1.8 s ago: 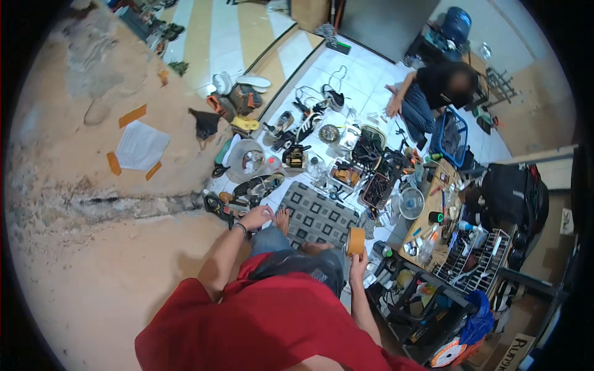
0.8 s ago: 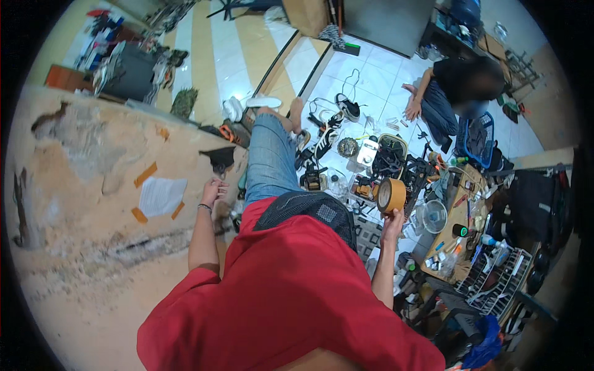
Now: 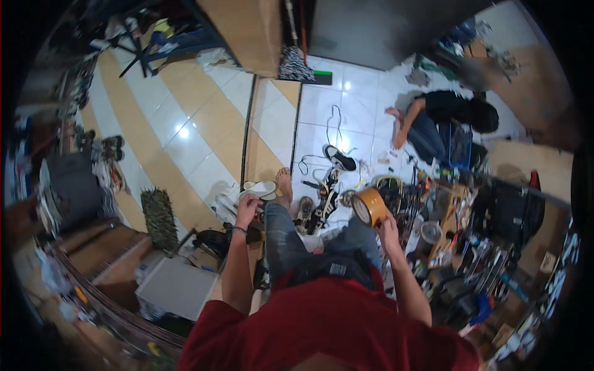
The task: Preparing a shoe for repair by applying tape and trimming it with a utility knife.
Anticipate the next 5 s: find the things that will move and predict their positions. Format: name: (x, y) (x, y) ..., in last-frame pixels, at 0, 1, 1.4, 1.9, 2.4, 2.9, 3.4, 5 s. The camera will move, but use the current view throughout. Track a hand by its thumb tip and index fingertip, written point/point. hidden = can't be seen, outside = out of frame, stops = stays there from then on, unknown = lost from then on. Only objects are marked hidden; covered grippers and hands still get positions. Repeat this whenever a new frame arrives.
roll of brown packing tape: (369, 207) (410, 103) (412, 123) (349, 110) (282, 126) (280, 130) (264, 126) (263, 122)
black shoelace: (334, 125) (334, 125) (334, 125) (334, 125) (334, 125) (326, 142) (316, 135) (330, 144)
left hand: (256, 199)/(257, 199) (422, 100)/(428, 102) (426, 133)/(417, 138) (356, 126)/(346, 125) (350, 126)/(351, 125) (315, 141)/(317, 140) (311, 131)/(318, 130) (323, 146)/(321, 151)
right hand: (381, 217)/(375, 209) (405, 115)/(411, 113) (411, 114)/(410, 136) (344, 103)/(333, 118) (291, 127)/(281, 131) (271, 126)/(263, 129) (252, 122)/(248, 122) (248, 119)/(246, 123)

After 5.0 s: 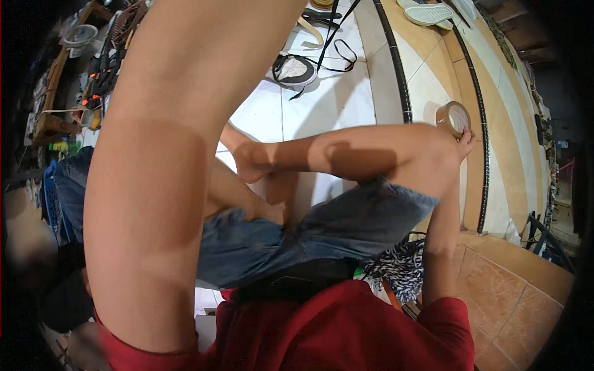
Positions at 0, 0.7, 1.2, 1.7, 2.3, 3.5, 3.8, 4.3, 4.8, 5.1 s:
roll of brown packing tape: (453, 121) (440, 118) (437, 129) (443, 119) stops
red utility knife: hidden hidden hidden hidden hidden hidden (75, 45) (305, 102) (304, 124) (303, 118)
black shoelace: (332, 37) (320, 68) (322, 55) (309, 25) (306, 90) stops
left hand: (366, 18)/(360, 12) (310, 60)/(306, 56) (322, 62)/(316, 61) outside (86, 26)/(86, 26) (55, 77)/(49, 81) (58, 45)/(55, 54) (296, 70)/(317, 74) (310, 105)/(313, 106) (300, 101)/(309, 105)
right hand: (467, 129)/(462, 124) (447, 123)/(450, 123) (446, 140)/(448, 138) (462, 123)/(475, 131) (219, 47)/(227, 49) (214, 76)/(215, 71) (205, 65)/(204, 64) (316, 139)/(318, 125) (316, 138)/(299, 140) (313, 132)/(314, 129)

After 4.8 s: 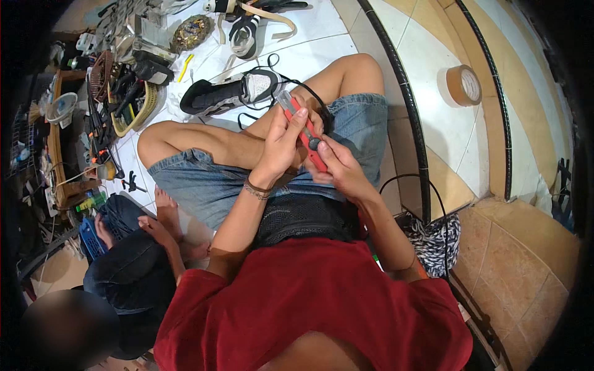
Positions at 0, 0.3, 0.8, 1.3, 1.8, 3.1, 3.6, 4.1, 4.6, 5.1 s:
red utility knife: (303, 130) (304, 120) (300, 127) (299, 127) (297, 127) (297, 114) (296, 114) (301, 115) (318, 111) (422, 87)
left hand: (303, 109)/(308, 108) (294, 105)/(305, 105) (291, 104)/(301, 108) (295, 102)/(303, 104) (284, 95)/(297, 102) (275, 100)/(296, 95) (271, 98)/(292, 94) (280, 100)/(297, 98) (313, 94)/(318, 90) (424, 73)/(414, 57)
right hand: (320, 142)/(303, 146) (317, 133)/(320, 127) (308, 142)/(316, 128) (302, 140)/(315, 134) (304, 131)/(303, 138) (300, 125)/(302, 111) (298, 124)/(300, 111) (295, 123)/(303, 113) (341, 108)/(352, 94) (472, 97)/(474, 100)

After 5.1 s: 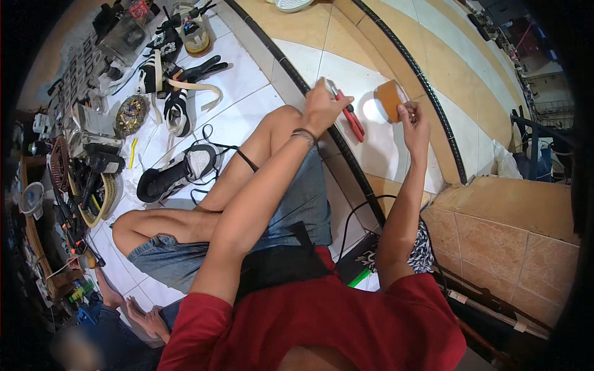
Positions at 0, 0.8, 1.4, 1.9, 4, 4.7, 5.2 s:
roll of brown packing tape: (391, 101) (240, 208) (241, 202) (245, 206) (321, 196) stops
red utility knife: (347, 113) (328, 115) stops
black shoelace: (239, 154) (239, 154) (239, 154) (239, 154) (243, 110) (233, 130) (241, 107)
left hand: (345, 101)/(332, 87) (230, 196)/(243, 175) (235, 190)/(243, 181) (236, 195)/(244, 185) (270, 120)/(269, 97) (232, 142)/(232, 139) (219, 131)/(231, 114)
right hand: (397, 106)/(400, 107) (255, 224)/(247, 194) (260, 193)/(259, 184) (273, 190)/(266, 170) (354, 203)/(350, 190) (352, 207)/(354, 198) (350, 202)/(351, 194)

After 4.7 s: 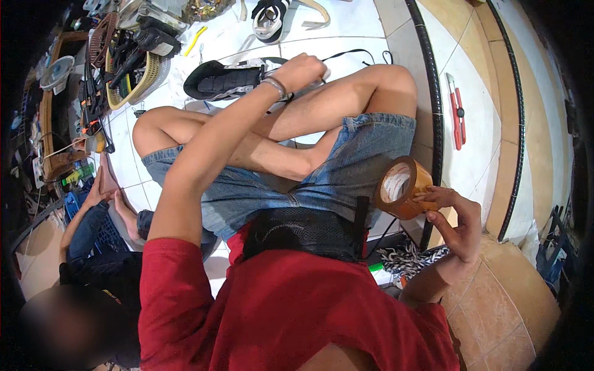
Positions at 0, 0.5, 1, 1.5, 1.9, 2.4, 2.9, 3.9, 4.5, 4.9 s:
roll of brown packing tape: (404, 187) (405, 186) (413, 191) (409, 192) (408, 188) (406, 184) (404, 179) (351, 157) stops
black shoelace: (327, 63) (377, 46) (385, 77) (319, 27) (317, 144) (345, 111) (334, 137) (296, 141) (289, 133) (285, 129)
left hand: (325, 74)/(325, 72) (366, 56)/(382, 48) (446, 180)/(446, 47) (335, 105)/(358, 97) (264, 44)/(263, 69) (356, 115)/(351, 99) (366, 141)/(365, 134) (354, 123)/(352, 126) (355, 122)/(354, 124) (356, 119)/(351, 132)
right hand: (429, 213)/(436, 206) (431, 208)/(435, 201) (432, 208)/(438, 200) (431, 214)/(437, 206) (428, 207)/(432, 197) (427, 205)/(432, 193) (424, 197)/(429, 186) (400, 166)/(412, 166) (391, 170)/(397, 150) (388, 186)/(398, 172)

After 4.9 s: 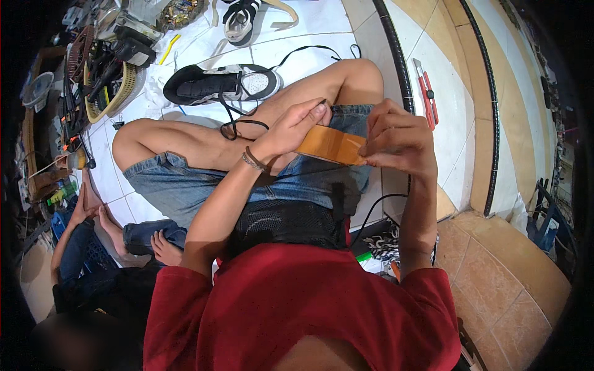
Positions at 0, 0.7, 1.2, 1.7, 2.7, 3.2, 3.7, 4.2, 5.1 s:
roll of brown packing tape: (320, 144) (330, 158) (326, 162) (321, 152) (328, 127) (323, 136) (307, 130) (306, 130) (322, 148)
black shoelace: (257, 127) (297, 122) (310, 137) (321, 143) (323, 146) (340, 148) (341, 155) (330, 158) (303, 140)
left hand: (324, 110)/(322, 123) (303, 125)/(309, 109) (310, 139)/(310, 135) (317, 148)/(326, 134) (318, 155)/(325, 138) (311, 156)/(322, 148) (312, 166)/(323, 151) (311, 166)/(318, 152) (321, 142)/(324, 132)
right hand: (363, 167)/(371, 152) (354, 190)/(362, 175) (340, 196)/(348, 178) (331, 177)/(342, 159) (334, 155)/(347, 142) (334, 160)/(351, 141) (331, 170)/(339, 142) (331, 167)/(338, 147) (340, 145)/(350, 140)

